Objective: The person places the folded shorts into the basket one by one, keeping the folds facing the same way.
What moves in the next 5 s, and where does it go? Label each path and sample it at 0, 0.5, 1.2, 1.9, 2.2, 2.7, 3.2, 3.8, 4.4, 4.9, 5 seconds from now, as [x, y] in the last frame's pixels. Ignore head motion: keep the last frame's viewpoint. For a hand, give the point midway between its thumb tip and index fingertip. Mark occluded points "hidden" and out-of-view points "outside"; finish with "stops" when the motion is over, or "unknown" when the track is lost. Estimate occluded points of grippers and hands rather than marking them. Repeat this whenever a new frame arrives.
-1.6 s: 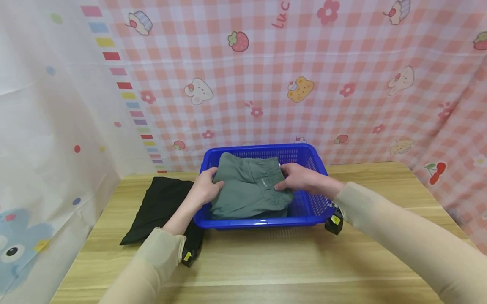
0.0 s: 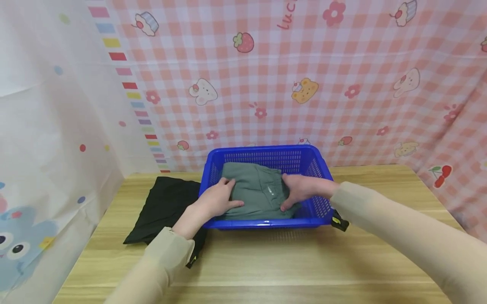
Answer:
left hand: [239, 190] [240, 191] [238, 186] [224, 195] [220, 198] [216, 197] [205, 195] [184, 198] [170, 202] [157, 201] [156, 201]
right hand: [278, 189] [279, 190] [273, 186] [260, 198] [254, 198] [251, 200] unknown

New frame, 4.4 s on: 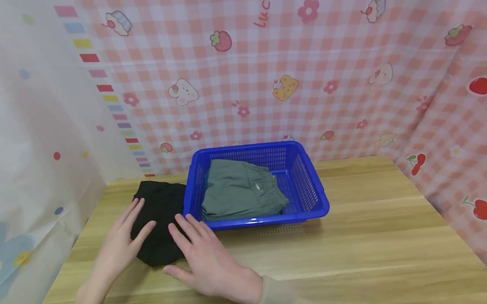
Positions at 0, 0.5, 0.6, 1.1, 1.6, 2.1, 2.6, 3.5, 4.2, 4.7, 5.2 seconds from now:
folded black shorts: [158, 218] [158, 218] [158, 218] [158, 218] [154, 221] [151, 228] [147, 236] [145, 254] [154, 269] [176, 277] [206, 276]
left hand: [154, 206] [141, 205] [139, 206] [137, 209] [138, 214] [132, 217] [129, 224] [126, 243] [133, 256] [150, 264] [179, 264]
right hand: [169, 240] [155, 251] [154, 250] [158, 238] [170, 223] [175, 232] [172, 229] [175, 229] [179, 241] [199, 251] [224, 251]

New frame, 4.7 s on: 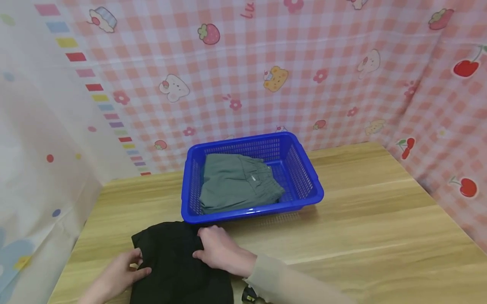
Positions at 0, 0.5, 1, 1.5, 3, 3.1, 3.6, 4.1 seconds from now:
folded black shorts: [175, 266] [204, 265] [232, 262] [250, 259] [259, 260] [259, 259] [262, 250] [252, 224]
left hand: [150, 260] [180, 259] [207, 254] [225, 250] [237, 249] [236, 251] [236, 248] [225, 220]
right hand: [198, 245] [223, 244] [248, 238] [266, 236] [274, 237] [274, 238] [280, 231] [280, 203]

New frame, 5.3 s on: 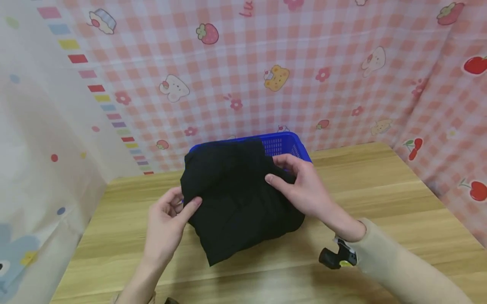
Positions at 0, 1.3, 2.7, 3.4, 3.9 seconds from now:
folded black shorts: [237, 197] [229, 161] [242, 180] stops
left hand: [202, 194] [196, 151] [224, 172] [229, 181] [230, 182]
right hand: [267, 168] [250, 135] [253, 164] [257, 175] [257, 176]

